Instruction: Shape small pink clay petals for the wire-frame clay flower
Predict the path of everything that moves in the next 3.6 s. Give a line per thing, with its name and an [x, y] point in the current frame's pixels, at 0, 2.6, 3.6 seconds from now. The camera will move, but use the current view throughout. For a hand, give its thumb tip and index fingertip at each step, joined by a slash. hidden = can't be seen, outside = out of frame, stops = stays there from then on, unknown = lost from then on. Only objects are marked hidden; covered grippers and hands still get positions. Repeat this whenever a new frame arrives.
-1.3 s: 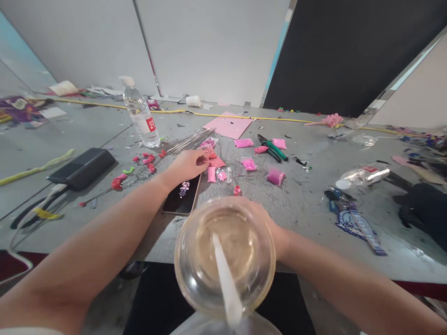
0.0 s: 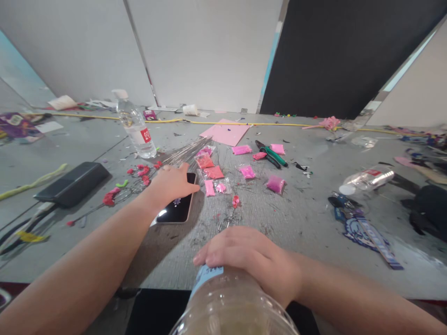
plastic drink cup with straw: [230, 307] [307, 154] [310, 152]
black smartphone: [177, 201] [175, 185] [175, 192]
left hand: [197, 188]/[185, 169] [222, 203]/[218, 206] [195, 187]/[180, 172]
right hand: outside/[202, 268] [290, 155]/[314, 148] [302, 156]/[327, 142]

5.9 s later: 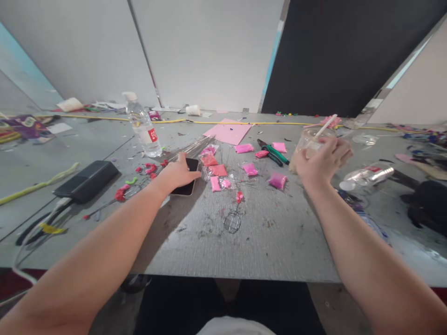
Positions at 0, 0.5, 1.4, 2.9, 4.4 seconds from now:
bag of purple clay: [277, 181] [276, 178] hidden [274, 168] [274, 168]
bag of bright pink clay: [250, 170] [250, 170] [250, 170] [254, 182] [223, 171]
left hand: [200, 174]/[184, 157] [198, 176]/[183, 161] [201, 170]/[190, 159] [213, 166]/[216, 165] [230, 178]/[228, 162]
right hand: [304, 154]/[317, 142] [266, 183]/[270, 171] [259, 168]/[256, 160] [259, 178]/[265, 185] [238, 177]/[239, 179]

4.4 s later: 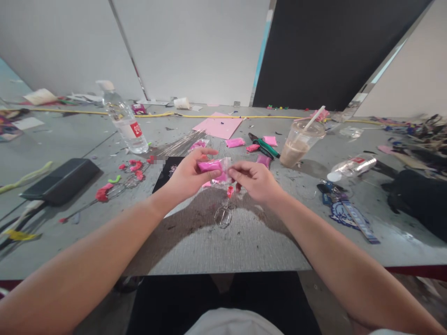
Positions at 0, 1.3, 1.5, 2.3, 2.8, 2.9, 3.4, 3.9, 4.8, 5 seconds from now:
bag of bright pink clay: [212, 167] [222, 170] [224, 171] [216, 167] [219, 175] stops
left hand: [219, 173]/[218, 157] [224, 178]/[218, 191] [225, 182]/[213, 194] [222, 175]/[218, 170] [228, 187]/[228, 169] [230, 187]/[228, 172] [227, 183]/[224, 171] [230, 186]/[225, 176] [230, 182]/[227, 176] [231, 184]/[227, 179]
right hand: [227, 172]/[228, 174] [232, 173]/[238, 181] [236, 170]/[241, 176] [229, 179]/[229, 179] [236, 179]/[230, 182] [237, 181]/[232, 184] [229, 184]/[227, 183] [230, 179]/[235, 180] [236, 183]/[233, 177] [233, 188]/[230, 181]

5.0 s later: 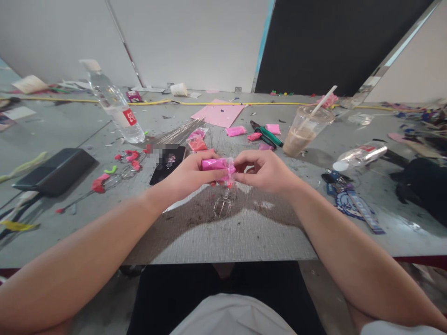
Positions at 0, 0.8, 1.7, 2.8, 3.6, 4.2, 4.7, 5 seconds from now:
bag of bright pink clay: [217, 165] [215, 153] [236, 163] [232, 160] [236, 162] stops
wire-frame clay flower: [225, 199] [225, 199] [225, 199] [225, 199] [225, 199] [225, 199] [225, 190] [218, 183]
left hand: [230, 173]/[227, 169] [221, 159]/[224, 148] [224, 159]/[226, 157] [230, 165]/[235, 169] [222, 168]/[222, 172] [221, 167]/[219, 172] [226, 207]/[212, 201] [206, 192]/[209, 190]
right hand: [232, 178]/[229, 171] [247, 146]/[251, 145] [233, 159]/[235, 163] [230, 170]/[229, 173] [257, 152]/[257, 154] [256, 156]/[258, 160] [257, 160]/[257, 161] [256, 153]/[254, 152]

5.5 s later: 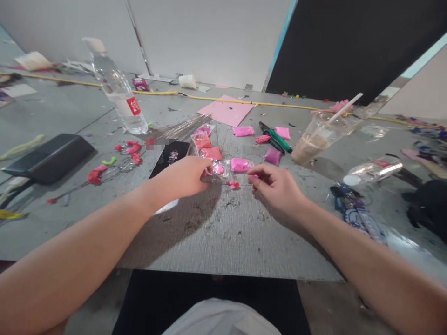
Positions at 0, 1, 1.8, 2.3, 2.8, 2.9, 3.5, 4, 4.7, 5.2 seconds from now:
small lump of pink clay: hidden hidden [232, 196] [227, 193] [223, 196] [223, 195] [223, 189] [223, 190] [219, 191] [218, 192]
left hand: [208, 183]/[207, 182] [238, 203]/[235, 206] [235, 197]/[234, 200] [231, 195]/[230, 195] [230, 197]/[224, 199] [230, 196]/[224, 200] [228, 191]/[227, 192] [227, 191]/[227, 193] [221, 194]/[223, 193] [222, 194]/[223, 196]
right hand: [249, 177]/[250, 179] [235, 204]/[230, 202] [237, 197]/[235, 199] [245, 187]/[248, 197] [234, 200]/[242, 203] [236, 197]/[241, 204] [233, 203]/[231, 207] [240, 201]/[229, 204] [237, 197]/[233, 199] [243, 187]/[240, 190]

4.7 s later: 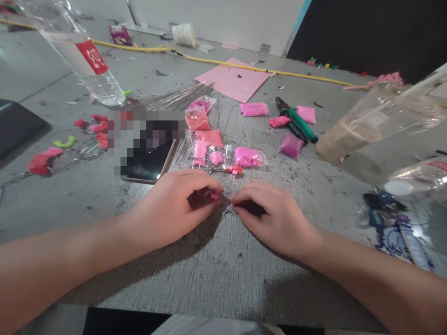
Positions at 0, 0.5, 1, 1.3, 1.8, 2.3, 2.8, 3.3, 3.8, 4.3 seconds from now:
right hand: [240, 206]/[233, 209] [250, 195]/[245, 199] [238, 203]/[236, 201] [233, 211]/[228, 212] [226, 223]/[231, 223] [232, 216]/[229, 218] [229, 215]/[232, 222] [228, 217]/[234, 215] [229, 211]/[236, 213] [225, 232]/[231, 219]

